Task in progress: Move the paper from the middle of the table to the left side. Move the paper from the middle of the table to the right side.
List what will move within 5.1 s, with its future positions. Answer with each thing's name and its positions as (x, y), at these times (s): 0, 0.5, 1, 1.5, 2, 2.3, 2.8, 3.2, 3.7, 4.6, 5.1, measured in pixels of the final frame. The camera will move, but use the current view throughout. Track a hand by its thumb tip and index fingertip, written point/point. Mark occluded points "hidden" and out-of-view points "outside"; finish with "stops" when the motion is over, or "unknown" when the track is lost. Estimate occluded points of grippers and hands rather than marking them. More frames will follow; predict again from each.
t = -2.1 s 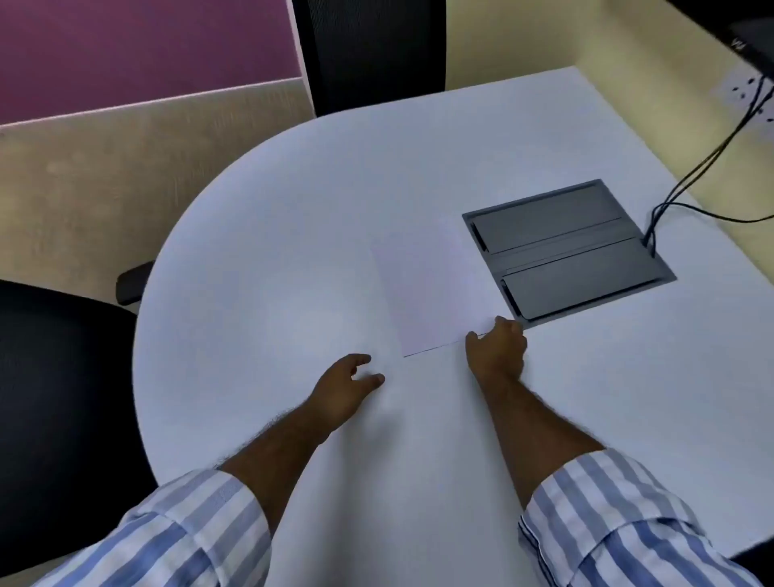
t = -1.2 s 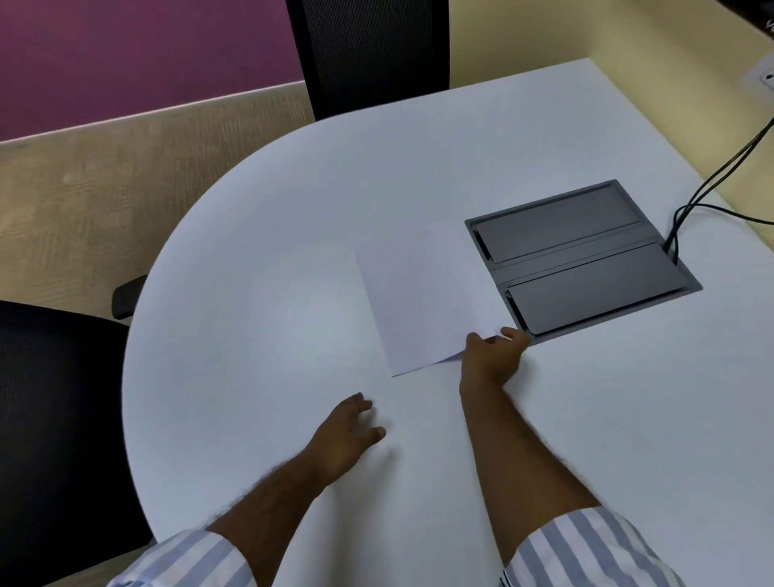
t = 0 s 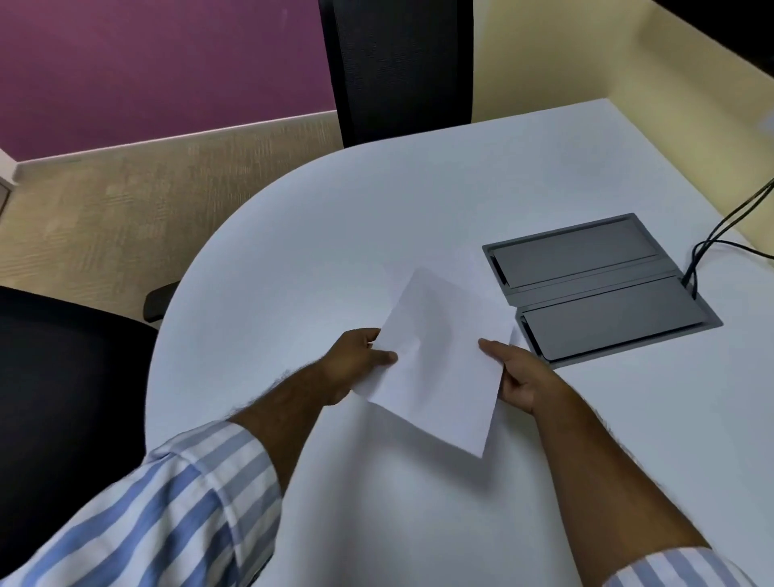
white sheet of paper: (438, 361) (325, 368) (277, 387) (268, 371) (279, 372) (274, 369) stops
white sheet of paper: (466, 272) (466, 272) (466, 272) (466, 272) (466, 272) (466, 272) (466, 272) (466, 272) (466, 272) (450, 314) (457, 322)
left hand: (391, 360)/(396, 346) (235, 372)/(233, 363) (193, 401)/(172, 368) (201, 428)/(204, 381) (209, 435)/(215, 387) (218, 433)/(217, 383) (343, 415)/(342, 389) (410, 394)/(396, 373) (423, 404)/(417, 383) (419, 400)/(422, 376) (405, 341)/(413, 360)
right hand: (474, 345)/(471, 347) (364, 370)/(374, 363) (292, 400)/(320, 390) (263, 417)/(305, 384) (279, 417)/(314, 386) (289, 410)/(330, 385) (428, 407)/(453, 399) (496, 388)/(508, 373) (482, 369)/(509, 367) (486, 333)/(496, 321) (501, 334)/(503, 324)

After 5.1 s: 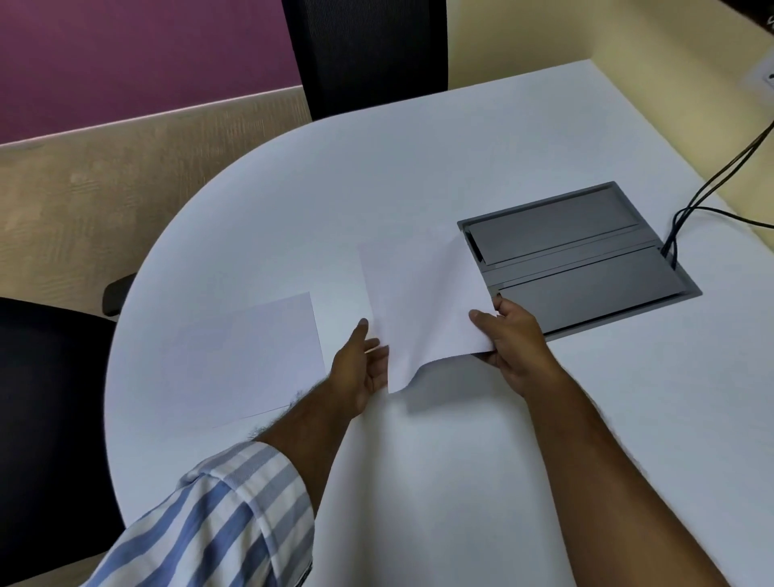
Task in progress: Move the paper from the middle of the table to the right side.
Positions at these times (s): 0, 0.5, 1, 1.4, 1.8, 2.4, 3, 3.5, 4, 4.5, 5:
white sheet of paper: (426, 303) (457, 364) (503, 457) (536, 516) (564, 478) (637, 449) (647, 440) stops
left hand: (373, 325)/(382, 344) (415, 357)/(421, 353) (438, 430)/(421, 430) (464, 473)/(444, 461) (500, 463)/(464, 381) (582, 454)/(567, 405) (588, 481)/(593, 422) (591, 495)/(599, 442) (585, 499)/(599, 442) (591, 514)/(590, 448) (544, 568)/(536, 496)
right hand: (471, 313)/(473, 303) (530, 385)/(521, 366) (625, 497)/(644, 490) (671, 568)/(694, 555) (701, 561)/(703, 528) (753, 526)/(760, 496) (700, 515)/(742, 493) (673, 506)/(728, 490) (672, 507)/(728, 491) (699, 519)/(748, 498) (636, 566)/(681, 530)

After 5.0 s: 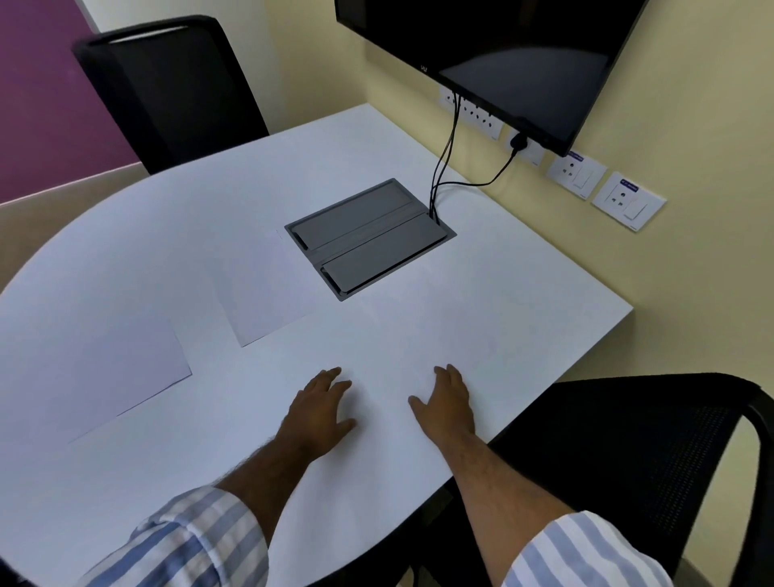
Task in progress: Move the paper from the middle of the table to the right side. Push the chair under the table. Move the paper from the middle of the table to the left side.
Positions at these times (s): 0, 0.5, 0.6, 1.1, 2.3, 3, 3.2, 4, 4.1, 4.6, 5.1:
left hand: (354, 417)/(347, 377) (264, 467)/(251, 426) (232, 486)/(220, 445) outside outside outside outside outside outside outside (41, 195)/(66, 195)
right hand: (414, 395)/(441, 367) (346, 417)/(372, 386) (323, 432)/(349, 397) (92, 566)/(145, 498) outside outside outside outside outside outside (81, 253)/(103, 261)

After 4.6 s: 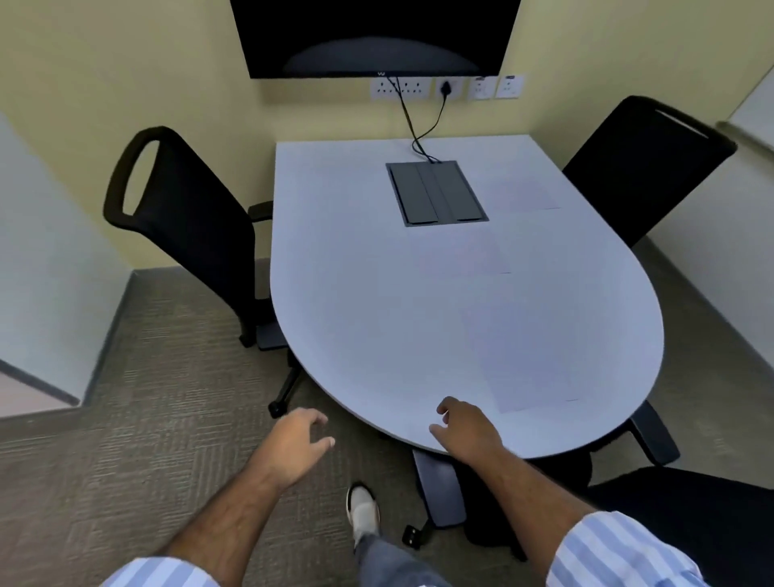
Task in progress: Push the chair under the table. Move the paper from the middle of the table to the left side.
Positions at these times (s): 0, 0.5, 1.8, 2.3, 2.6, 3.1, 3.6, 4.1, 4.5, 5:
white sheet of paper: (457, 252) (457, 252) (457, 252) (430, 278) (452, 272) (451, 266) (387, 241) (346, 244) (340, 251) (336, 245)
left hand: (333, 439)/(325, 419) (343, 325)/(341, 315) (377, 269)/(369, 250) (394, 253)/(393, 253) (418, 233)/(418, 232) (405, 216)/(408, 217) (323, 205)/(327, 203) (292, 225)/(281, 216) (303, 250)/(304, 231) (296, 244)/(299, 225)
right hand: (433, 427)/(438, 413) (413, 324)/(421, 318) (395, 299)/(405, 286) (399, 286)/(411, 281) (446, 277)/(440, 286) (455, 249)/(459, 256) (385, 223)/(388, 226) (338, 231)/(339, 236) (340, 252)/(352, 250) (334, 253)/(351, 244)

